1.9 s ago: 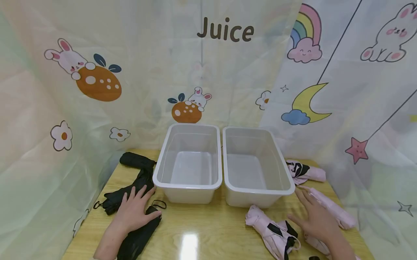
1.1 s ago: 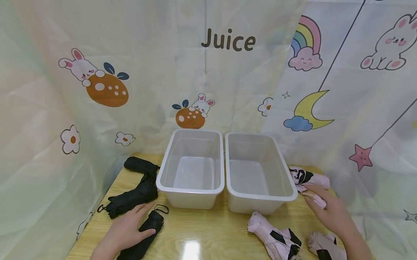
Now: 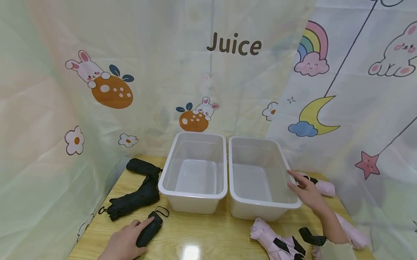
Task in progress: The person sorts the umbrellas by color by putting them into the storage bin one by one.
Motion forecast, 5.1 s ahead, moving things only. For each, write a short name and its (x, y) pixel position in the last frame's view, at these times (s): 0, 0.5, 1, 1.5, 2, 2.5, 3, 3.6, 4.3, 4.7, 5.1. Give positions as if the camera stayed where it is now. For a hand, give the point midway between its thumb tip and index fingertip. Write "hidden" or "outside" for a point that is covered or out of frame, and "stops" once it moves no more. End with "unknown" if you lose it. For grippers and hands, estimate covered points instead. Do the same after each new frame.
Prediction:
black folded umbrella with cord loop: (146, 234) (147, 231) (143, 223) (146, 197) (177, 153) (193, 143) (198, 146) (200, 148) (203, 157) (205, 161) (204, 164)
left hand: (152, 238) (150, 237) (150, 227) (154, 198) (182, 159) (196, 147) (202, 148) (203, 150) (206, 160) (207, 163) (206, 166)

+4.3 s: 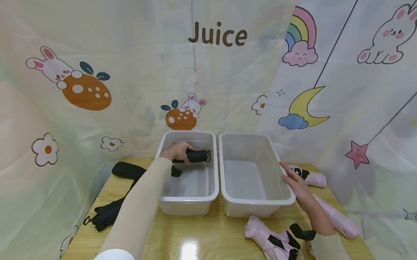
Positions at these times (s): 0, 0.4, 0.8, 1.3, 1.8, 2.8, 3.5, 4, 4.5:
black folded umbrella with cord loop: (193, 156) (195, 160) (194, 162) (194, 163) (190, 166) stops
black loosely folded umbrella: (111, 212) (111, 212) (111, 212) (111, 212) (111, 212) (111, 212) (123, 211) stops
left hand: (196, 159) (197, 163) (197, 165) (198, 164) (194, 153) (117, 191) (129, 205) stops

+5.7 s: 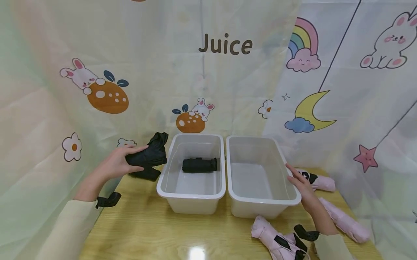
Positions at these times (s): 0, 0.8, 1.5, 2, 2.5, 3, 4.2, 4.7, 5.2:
black loosely folded umbrella: (146, 155) (188, 145) (201, 158) (200, 163) (202, 167) (202, 170) (197, 174) stops
left hand: (146, 159) (189, 147) (203, 158) (204, 164) (205, 169) (205, 173) (204, 158) (181, 129) (149, 143)

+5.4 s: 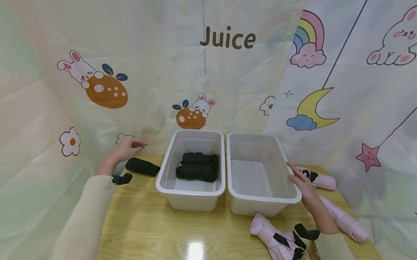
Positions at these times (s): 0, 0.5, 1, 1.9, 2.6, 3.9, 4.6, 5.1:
compact black umbrella with strap: (143, 167) (143, 167) (143, 167) (143, 178) (135, 173) (173, 142) (197, 146) (200, 150)
left hand: (146, 147) (149, 165) (150, 172) (148, 177) (143, 170) (180, 145) (202, 149) (203, 152)

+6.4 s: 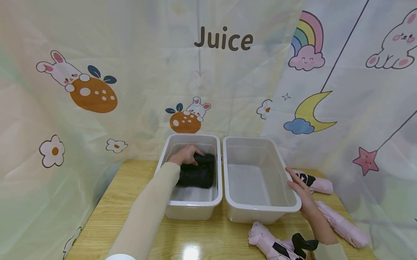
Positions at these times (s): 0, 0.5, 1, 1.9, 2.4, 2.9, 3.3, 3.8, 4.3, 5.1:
pink folded umbrella: hidden hidden hidden hidden hidden outside outside outside (332, 257) (352, 223)
left hand: (202, 162) (200, 159) (189, 148) (164, 161) (162, 163) stops
right hand: (290, 175) (291, 175) (291, 175) (291, 175) (289, 175) (300, 180) (323, 215) outside (324, 253) (345, 217)

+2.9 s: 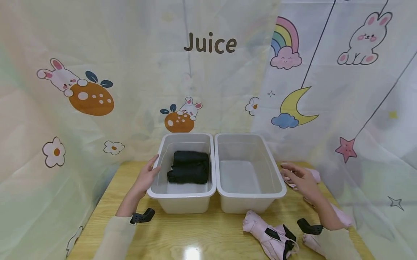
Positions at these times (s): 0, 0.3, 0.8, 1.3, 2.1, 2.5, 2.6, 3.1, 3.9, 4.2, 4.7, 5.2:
pink folded umbrella: (315, 243) (315, 243) (319, 240) (316, 234) (327, 199) (290, 152) (277, 148) (238, 147) (233, 150) (232, 152) (231, 156) (231, 159)
right hand: (286, 168) (307, 198) (315, 240) (311, 234) (326, 198) (290, 159) (277, 154) (237, 151) (231, 153) (231, 155) (231, 158) (230, 161)

